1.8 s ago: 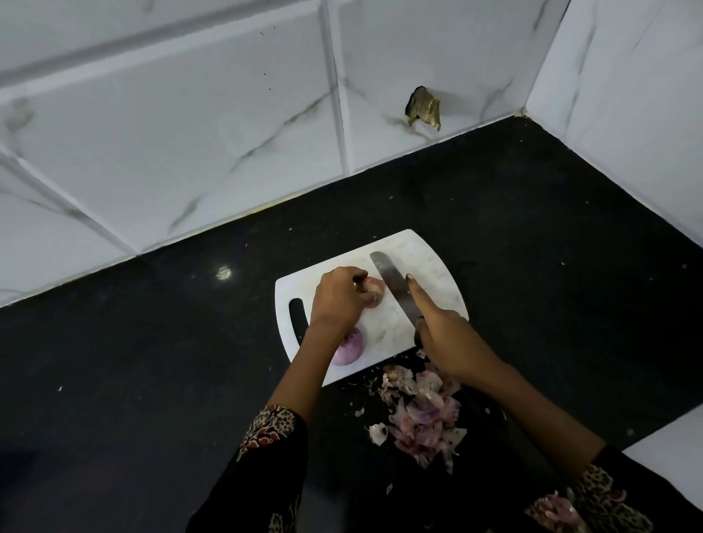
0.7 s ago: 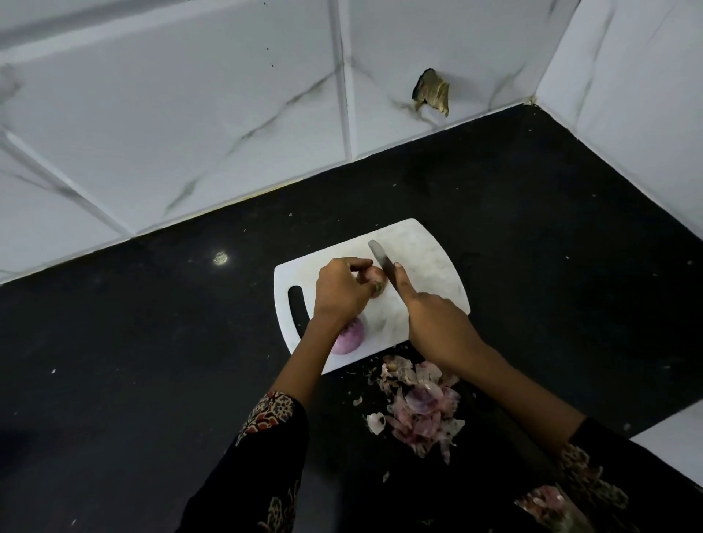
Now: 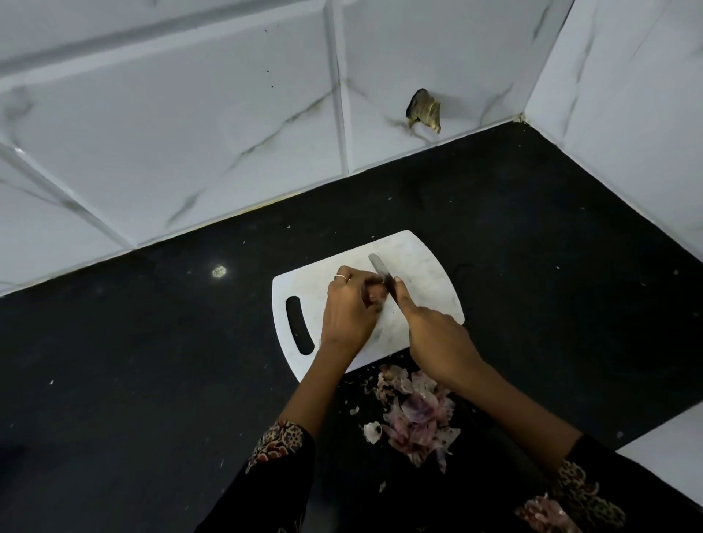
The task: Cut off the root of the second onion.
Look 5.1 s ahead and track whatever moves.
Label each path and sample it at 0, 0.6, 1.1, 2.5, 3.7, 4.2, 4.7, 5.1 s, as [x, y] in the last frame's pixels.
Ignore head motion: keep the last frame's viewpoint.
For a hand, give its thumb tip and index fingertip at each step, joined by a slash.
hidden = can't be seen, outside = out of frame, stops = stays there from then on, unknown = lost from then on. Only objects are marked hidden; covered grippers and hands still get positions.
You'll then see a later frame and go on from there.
small onion with reddish-brown skin: [375, 292] [373, 293] [372, 294] [372, 298] [376, 301] [373, 303] stops
kitchen knife with black handle: [390, 282] [390, 296] [395, 288] [397, 300] [399, 297] [394, 298] [391, 294] [389, 294]
left hand: [378, 297]/[379, 280] [379, 295]/[360, 267] [368, 292]/[370, 287] [376, 299]/[370, 278] [384, 303]/[366, 290] [379, 320]/[367, 292] stops
right hand: [416, 327]/[399, 268] [412, 338]/[401, 278] [420, 332]/[403, 270] [406, 346]/[402, 285] [415, 344]/[408, 282] [416, 342]/[403, 279] [408, 335]/[395, 275] [403, 331]/[391, 272]

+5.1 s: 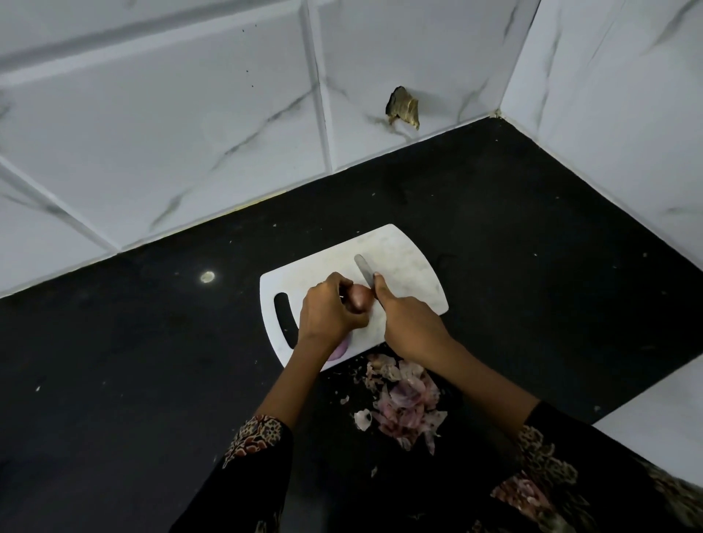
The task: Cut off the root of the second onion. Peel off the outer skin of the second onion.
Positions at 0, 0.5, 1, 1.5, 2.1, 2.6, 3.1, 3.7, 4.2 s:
small onion with reddish-brown skin: [358, 298] [357, 296] [333, 285] [339, 283] [329, 278] [332, 278] [337, 274] [372, 309] [383, 328]
kitchen knife with black handle: [372, 281] [374, 294] [393, 294] [413, 276] [415, 291] stops
left hand: [368, 314]/[351, 287] [368, 314]/[347, 288] [341, 297]/[321, 280] [343, 297]/[331, 274] [333, 289]/[322, 270] [340, 292]/[327, 272] [336, 289]/[337, 269] [378, 320]/[388, 290] [389, 326]/[396, 301]
right hand: [389, 319]/[375, 263] [385, 342]/[381, 281] [406, 316]/[399, 269] [426, 282]/[430, 287] [385, 277]/[364, 258] [404, 355]/[400, 359] [389, 336]/[395, 336] [421, 322]/[415, 316] [402, 319]/[396, 310]

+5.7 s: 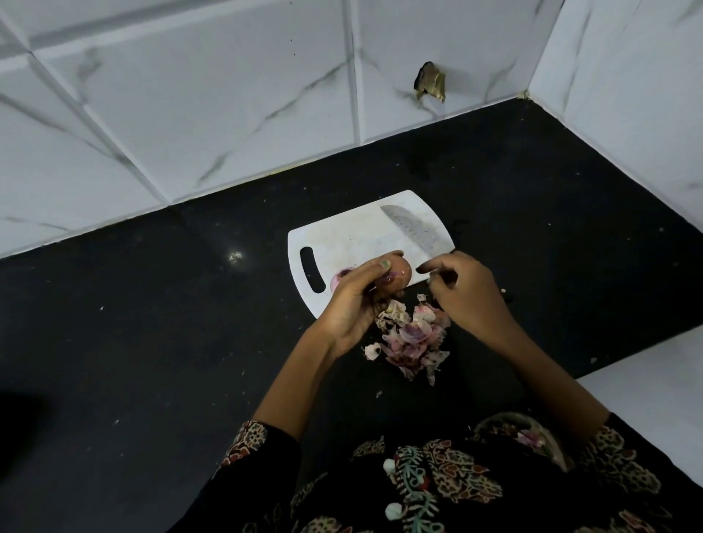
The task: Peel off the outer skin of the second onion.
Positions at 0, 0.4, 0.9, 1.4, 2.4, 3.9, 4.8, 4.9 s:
right hand: [435, 276]/[416, 270] [396, 278]/[398, 267] [397, 279]/[397, 275] [397, 278]/[397, 267] [397, 277]/[390, 272] [396, 277]/[400, 269] [406, 283]/[397, 270] [415, 276]/[403, 268]

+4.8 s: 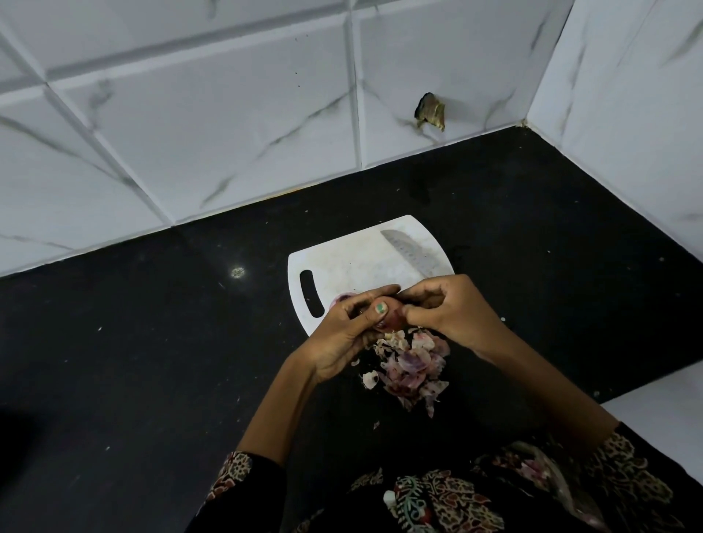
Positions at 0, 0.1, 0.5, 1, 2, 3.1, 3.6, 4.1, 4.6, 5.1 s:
left hand: [385, 306]/[398, 292] [384, 308]/[398, 294] [382, 308]/[396, 294] [385, 306]/[396, 292] [378, 295]/[403, 282] [369, 276]/[402, 294] [378, 279]/[400, 298] [370, 276]/[395, 295] [371, 285]/[396, 294] [372, 289]/[391, 296]
right hand: [404, 312]/[395, 299] [414, 305]/[402, 297] [401, 318]/[396, 302] [390, 312]/[393, 297] [394, 317]/[399, 312] [396, 303]/[392, 294] [388, 320]/[390, 306] [387, 308]/[387, 297] [429, 288]/[427, 288] [382, 315]/[383, 296]

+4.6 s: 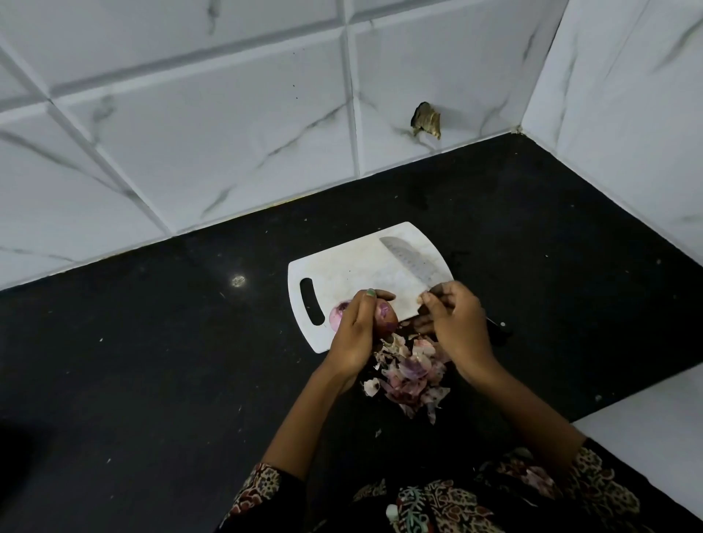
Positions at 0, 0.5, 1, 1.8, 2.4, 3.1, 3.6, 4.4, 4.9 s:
left hand: [370, 293]/[395, 301] [371, 297]/[390, 303] [368, 294]/[393, 297] [351, 278]/[389, 305] [362, 280]/[397, 321] [359, 277]/[393, 318] [362, 278]/[394, 323] [362, 277]/[392, 322] [355, 277]/[393, 315]
right hand: [428, 295]/[425, 295] [381, 323]/[382, 303] [402, 307]/[395, 303] [377, 318]/[377, 293] [396, 316]/[394, 314] [379, 329]/[380, 312] [378, 331]/[382, 312] [386, 324]/[394, 318] [387, 321]/[393, 315]

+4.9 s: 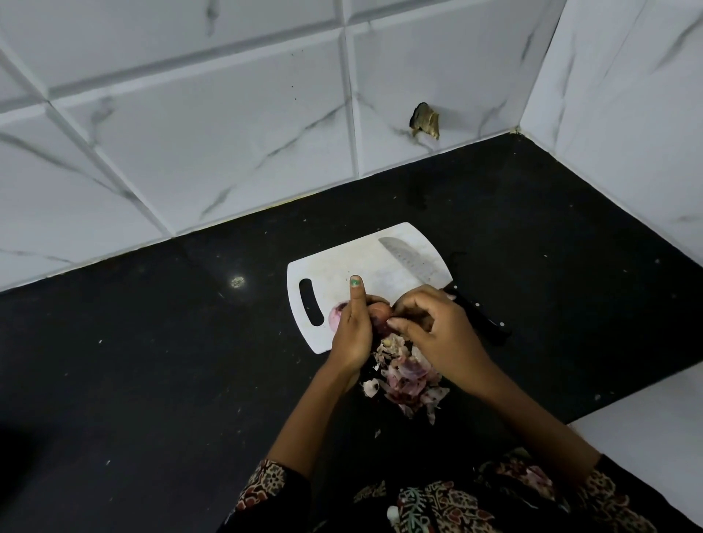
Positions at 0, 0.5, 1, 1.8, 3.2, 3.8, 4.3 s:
left hand: [355, 278]/[392, 316] [368, 276]/[392, 304] [361, 267]/[388, 286] [345, 271]/[387, 301] [350, 278]/[379, 279] [364, 300]/[385, 309] [380, 294]/[388, 303]
right hand: [386, 321]/[393, 315] [403, 313]/[396, 304] [397, 320]/[397, 315] [386, 317]/[389, 311] [390, 322]/[396, 319] [415, 297]/[412, 297] [386, 312]/[389, 290]

